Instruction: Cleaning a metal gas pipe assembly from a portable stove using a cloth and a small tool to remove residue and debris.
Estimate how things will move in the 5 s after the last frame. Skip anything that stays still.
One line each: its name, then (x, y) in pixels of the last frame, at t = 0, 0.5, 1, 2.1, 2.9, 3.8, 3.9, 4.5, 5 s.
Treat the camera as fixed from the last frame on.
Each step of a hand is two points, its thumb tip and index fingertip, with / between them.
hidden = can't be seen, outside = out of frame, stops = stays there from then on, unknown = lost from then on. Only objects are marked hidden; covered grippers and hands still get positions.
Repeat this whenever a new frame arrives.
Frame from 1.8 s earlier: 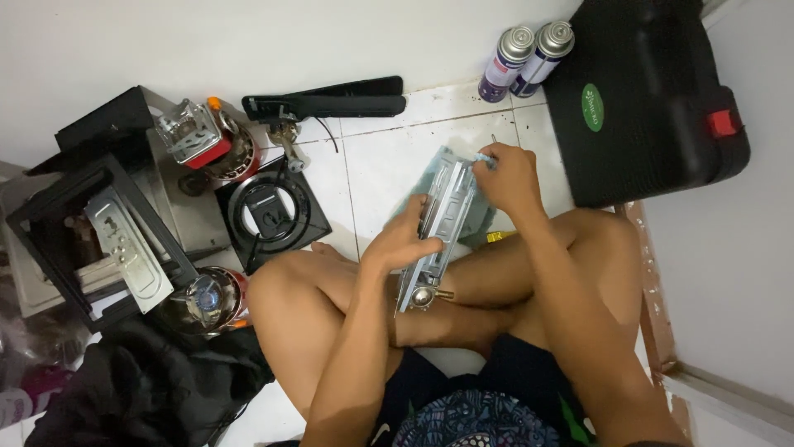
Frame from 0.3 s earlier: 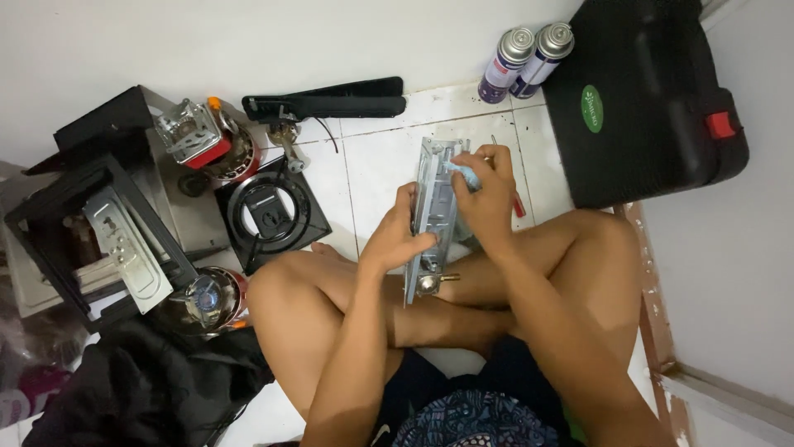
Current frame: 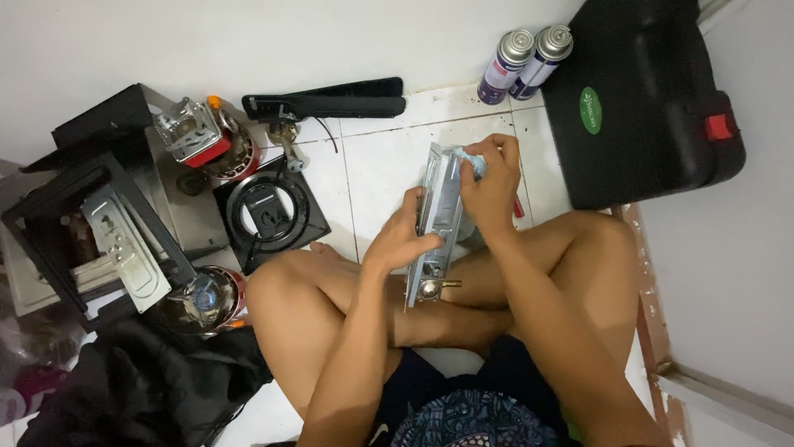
silver metal stove bracket with gas valve: (438, 220) (432, 216) (436, 219) (435, 220) (428, 215) (426, 206) (428, 205) (424, 197) (416, 189)
light blue cloth: (473, 168) (456, 195) (463, 229) (464, 232) (471, 207) (451, 201) (451, 208) (471, 214) (453, 209)
left hand: (436, 239)/(420, 191) (432, 236)/(418, 194) (433, 237)/(423, 193) (442, 237)/(424, 194) (429, 223)/(415, 192) (433, 212)/(408, 182) (433, 213)/(409, 183) (431, 209)/(405, 178) (426, 204)/(398, 175)
right hand: (466, 161)/(465, 155) (445, 185)/(440, 182) (457, 150)/(453, 147) (459, 155)/(452, 152) (441, 237)/(438, 236) (447, 208)/(457, 202) (448, 216)/(458, 212) (447, 241)/(456, 234) (454, 227)/(462, 221)

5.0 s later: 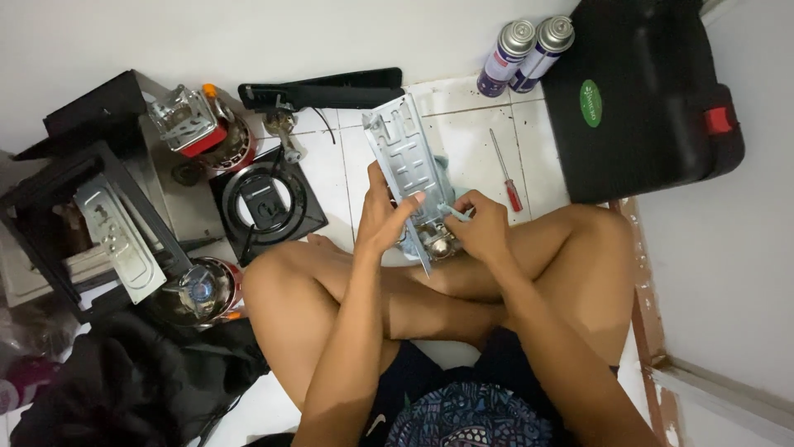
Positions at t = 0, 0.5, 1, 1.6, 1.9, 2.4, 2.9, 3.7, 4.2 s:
silver metal stove bracket with gas valve: (412, 180) (413, 180) (418, 184) (437, 206) (418, 195) (426, 204) (434, 204) stops
light blue cloth: (449, 201) (455, 207) (459, 210) (466, 176) (450, 206) (447, 205) (447, 193) (448, 189) (441, 194)
left hand: (422, 195)/(394, 166) (424, 203)/(400, 170) (429, 212)/(405, 168) (436, 221)/(422, 184) (419, 210)/(402, 174) (431, 216)/(414, 181) (435, 220)/(421, 181) stops
right hand: (450, 219)/(458, 213) (454, 210)/(460, 203) (457, 211)/(455, 204) (459, 171)/(466, 168) (442, 208)/(451, 205) (440, 198)/(455, 197) (447, 167)/(471, 160) (449, 159)/(472, 156) (437, 164)/(465, 161)

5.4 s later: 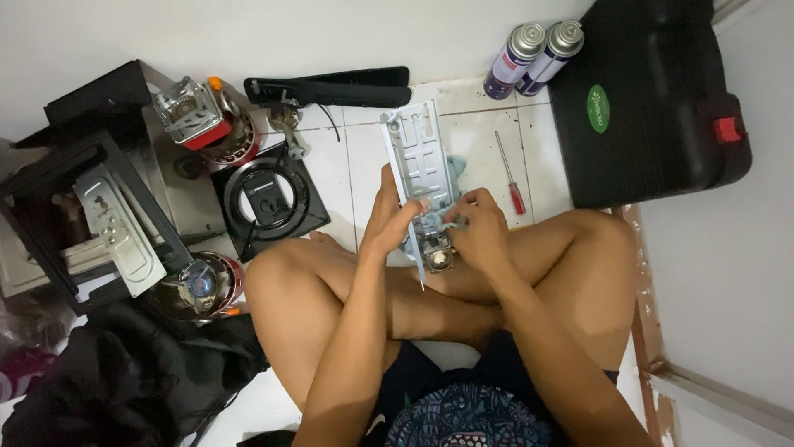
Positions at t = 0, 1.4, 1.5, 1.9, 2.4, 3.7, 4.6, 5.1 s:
silver metal stove bracket with gas valve: (421, 189) (420, 183) (419, 184) (410, 182) (413, 186) (396, 197) (415, 201) (408, 201)
light blue cloth: (450, 192) (445, 198) (447, 201) (473, 204) (460, 183) (441, 203) (447, 192) (457, 195)
left hand: (424, 203)/(407, 167) (424, 193)/(403, 163) (424, 192)/(404, 163) (414, 191)/(400, 161) (392, 191)/(393, 191) (376, 183)/(409, 169) (390, 170)/(424, 176) (383, 185)/(430, 168)
right hand: (452, 230)/(449, 225) (442, 207)/(449, 187) (449, 212)/(456, 200) (502, 189)/(506, 187) (460, 213)/(461, 209) (423, 220)/(439, 215) (435, 208)/(422, 183) (437, 220)/(428, 219)

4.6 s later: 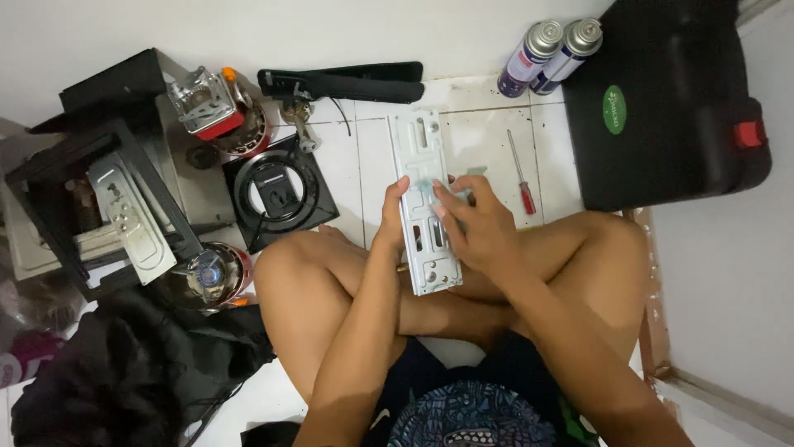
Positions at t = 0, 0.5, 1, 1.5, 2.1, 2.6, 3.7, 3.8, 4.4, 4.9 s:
silver metal stove bracket with gas valve: (424, 201) (417, 201) (428, 207) (395, 193) (395, 190) (389, 189) (431, 205) (429, 207) (430, 205) (437, 221)
light blue cloth: (457, 192) (466, 196) (439, 160) (457, 195) (457, 205) (461, 210) (473, 191) (469, 205) (478, 189) (478, 200)
left hand: (399, 170)/(433, 176) (393, 184)/(440, 168) (398, 188)/(422, 187) (370, 174)/(410, 158) (363, 175)/(415, 155) (364, 175)/(402, 155) (405, 185)/(438, 181) (405, 182)/(435, 185) (412, 178)/(438, 186) (410, 196)/(435, 197)
right hand: (444, 208)/(432, 183) (446, 220)/(436, 219) (454, 153)/(438, 151) (437, 232)/(420, 226) (443, 225)/(437, 225) (442, 240)/(435, 243) (475, 184)/(461, 177) (455, 200)/(447, 193) (445, 218)/(440, 220) (466, 182)/(460, 184)

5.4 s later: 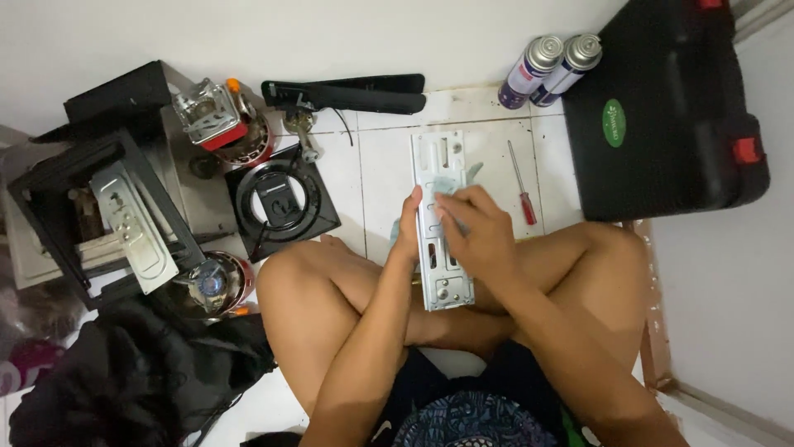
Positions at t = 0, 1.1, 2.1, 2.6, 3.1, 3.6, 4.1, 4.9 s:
silver metal stove bracket with gas valve: (443, 220) (440, 218) (417, 211) (418, 208) (447, 189) (444, 203) (453, 211) (442, 206)
light blue cloth: (449, 186) (448, 189) (455, 196) (485, 221) (487, 227) (485, 217) (499, 184) (471, 207)
left hand: (409, 183)/(438, 197) (411, 183)/(441, 194) (378, 187)/(442, 160) (373, 179)/(441, 159) (430, 170)/(419, 158) (469, 204)/(440, 181) (469, 203)/(442, 183) (445, 182)/(419, 182)
right hand: (440, 209)/(434, 202) (445, 202)/(437, 198) (440, 213)/(432, 208) (462, 231)/(461, 245) (470, 212)/(472, 227) (464, 224)/(462, 243) (507, 137)/(518, 141) (458, 198)/(463, 189)

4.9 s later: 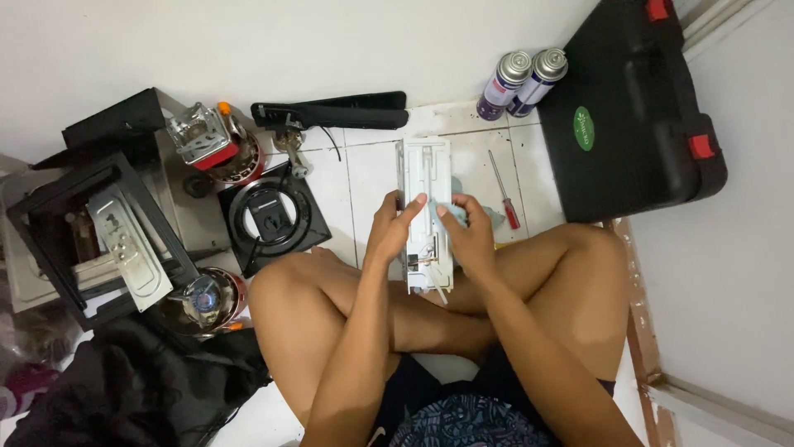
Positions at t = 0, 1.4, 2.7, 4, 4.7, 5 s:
silver metal stove bracket with gas valve: (426, 216) (434, 221) (448, 222) (420, 219) (426, 220) (430, 224)
light blue cloth: (454, 216) (461, 179) (495, 166) (463, 201) (455, 191) (433, 180)
left hand: (426, 193)/(403, 195) (432, 198)/(408, 198) (444, 202)/(422, 194) (387, 181)/(397, 197) (394, 181)/(407, 200) (406, 182)/(419, 202)
right hand: (441, 208)/(445, 199) (451, 166)/(460, 170) (499, 118)/(500, 120) (421, 240)/(408, 237) (420, 233)/(414, 231) (431, 179)/(430, 181)

